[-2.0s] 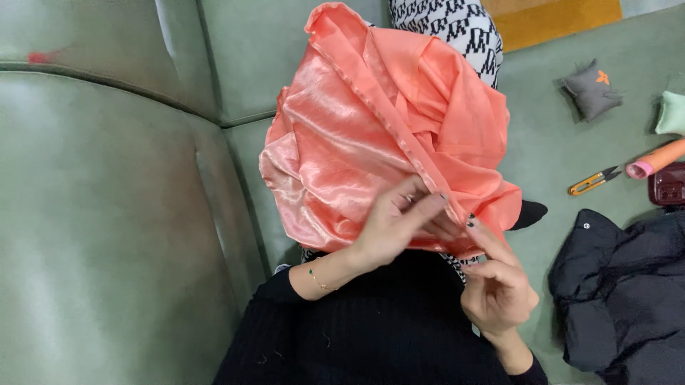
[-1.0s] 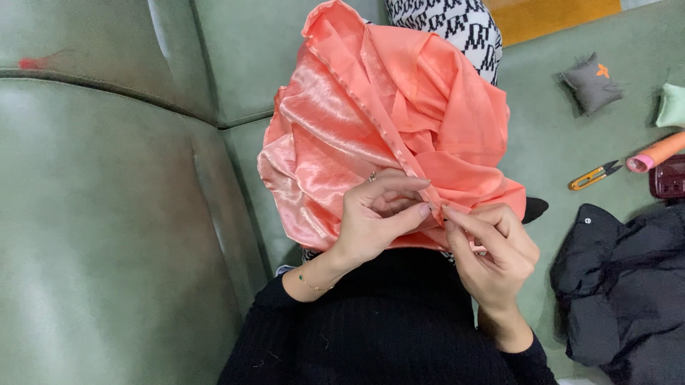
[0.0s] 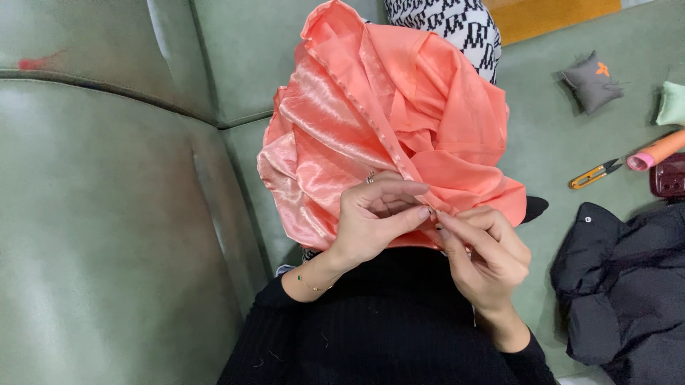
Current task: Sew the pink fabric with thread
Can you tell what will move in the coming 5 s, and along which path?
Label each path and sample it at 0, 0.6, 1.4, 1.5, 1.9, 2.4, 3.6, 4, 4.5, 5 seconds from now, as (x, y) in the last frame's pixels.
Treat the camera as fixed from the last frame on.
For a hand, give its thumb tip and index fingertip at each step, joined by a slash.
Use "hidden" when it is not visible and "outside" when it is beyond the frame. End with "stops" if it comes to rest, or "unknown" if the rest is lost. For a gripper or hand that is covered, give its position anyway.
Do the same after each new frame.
left hand: (428, 213)/(426, 184) (429, 220)/(428, 193) (427, 223)/(426, 198) (429, 225)/(428, 198) (429, 226)/(431, 192) (424, 210)/(425, 186) (426, 217)/(422, 187) (424, 216)/(420, 192) (429, 221)/(427, 190) (428, 224)/(429, 193)

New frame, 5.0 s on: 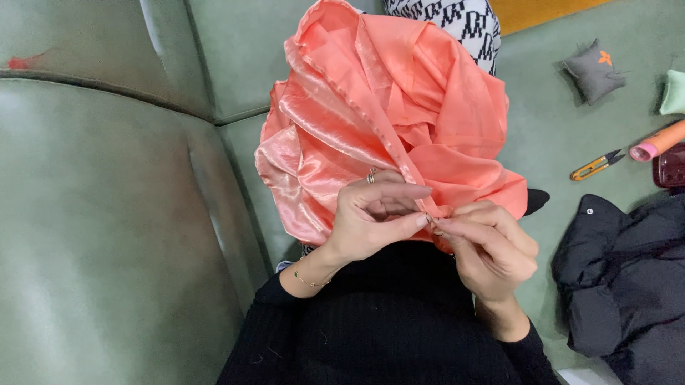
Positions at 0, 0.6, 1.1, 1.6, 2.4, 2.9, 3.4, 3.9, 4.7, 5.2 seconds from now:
sewing needle with thread: (432, 220) (434, 224) (433, 220) (428, 212) (424, 206) (423, 215) (424, 214) (423, 215) (424, 218) (426, 222)
left hand: (426, 220)/(427, 188) (427, 225)/(427, 196) (425, 219)/(423, 177) (418, 210)/(417, 179) (414, 202)/(408, 172) (415, 211)/(412, 176) (415, 211)/(410, 178) (415, 213)/(408, 184) (415, 219)/(413, 190) (419, 222)/(417, 180)
right hand: (439, 213)/(443, 222) (425, 224)/(438, 227) (429, 216)/(440, 222) (435, 212)/(438, 218) (432, 220)/(429, 213) (447, 217)/(434, 218) (445, 225)/(434, 219) (443, 220)/(433, 218) (437, 224)/(432, 225) (439, 221)/(434, 225)

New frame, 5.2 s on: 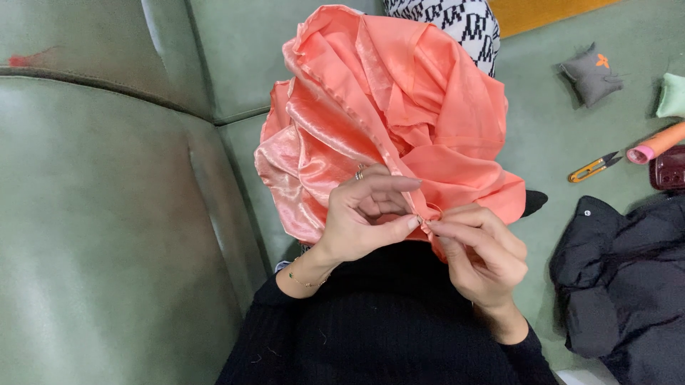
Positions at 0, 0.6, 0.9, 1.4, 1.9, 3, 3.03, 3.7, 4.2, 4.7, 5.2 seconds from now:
sewing needle with thread: (425, 222) (427, 222) (427, 223) (423, 204) (420, 203) (423, 212) (423, 212) (424, 211) (425, 209) (433, 198) (451, 186)
left hand: (418, 222)/(417, 181) (422, 223)/(420, 190) (419, 224)/(418, 187) (418, 211)/(415, 175) (411, 202)/(409, 173) (413, 212)/(410, 174) (413, 213)/(410, 174) (415, 213)/(410, 179) (421, 211)/(420, 178) (423, 202)/(426, 184) (429, 210)/(432, 183)
right hand: (438, 222)/(433, 226) (432, 220)/(434, 226) (436, 212)/(435, 223) (443, 201)/(425, 209) (445, 200)/(427, 208) (436, 205)/(430, 213) (435, 205)/(429, 214) (435, 204)/(431, 213) (436, 201)/(429, 211) (439, 189)/(438, 197) (455, 183)/(455, 177)

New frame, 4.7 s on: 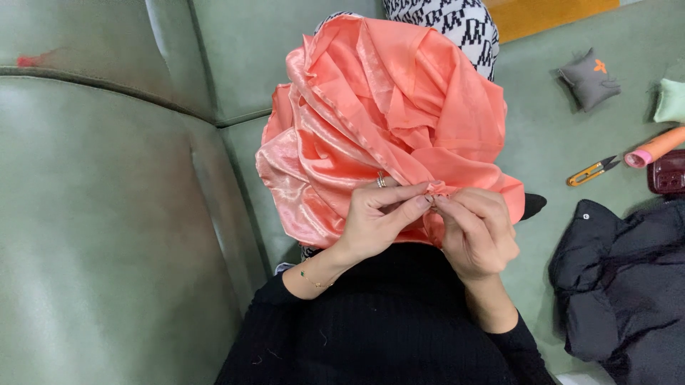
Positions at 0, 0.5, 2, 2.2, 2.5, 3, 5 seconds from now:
pink satin fabric: (386, 130) (385, 130) (385, 135) (387, 134) (387, 134) (384, 134) (454, 121)
sewing needle with thread: (433, 199) (452, 187) hidden (677, 60) (655, 68) hidden hidden
left hand: (424, 203)/(427, 185) (430, 210)/(433, 184) (433, 225)/(437, 207) (432, 220)/(438, 197) (435, 203)/(436, 197) (429, 184)/(441, 189) outside
right hand: (440, 190)/(439, 198) (456, 184)/(456, 178) unknown

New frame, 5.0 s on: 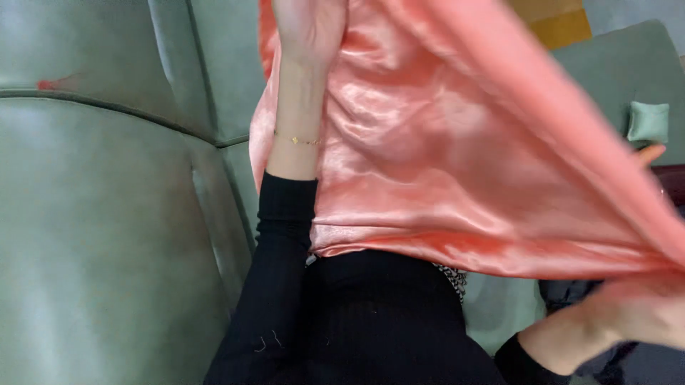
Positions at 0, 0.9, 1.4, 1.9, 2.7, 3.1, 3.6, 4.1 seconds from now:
pink satin fabric: (439, 144) (387, 148) stops
sewing needle with thread: hidden (462, 237) (433, 231) (431, 233) (428, 231) (424, 235) stops
left hand: (303, 3)/(319, 7) (435, 221)/(435, 194) (421, 228)/(422, 207) (421, 230)/(423, 208) (419, 231)/(419, 212) (419, 236)/(420, 208) stops
right hand: outside/(667, 272) (484, 243)/(481, 247) (443, 237)/(444, 233) (446, 238)/(442, 233) (433, 242)/(437, 233) (441, 245)/(433, 238) (436, 245)/(431, 240) (439, 248)/(430, 245)

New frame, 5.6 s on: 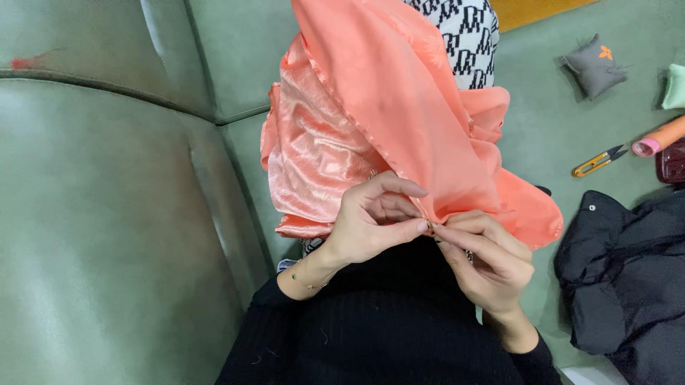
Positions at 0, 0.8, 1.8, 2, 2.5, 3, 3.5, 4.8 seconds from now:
left hand: (425, 226)/(425, 187) (421, 215)/(418, 188) (420, 224)/(420, 182) (422, 226)/(421, 183) (420, 223)/(418, 186) (420, 222)/(412, 182) (411, 212)/(409, 182) (415, 218)/(414, 179)
right hand: (438, 233)/(438, 232) (446, 225)/(437, 224) (445, 223)/(439, 226) (438, 226)/(435, 227) (436, 220)/(435, 224) (442, 216)/(438, 222) (443, 214)/(436, 223) (435, 217)/(432, 222)

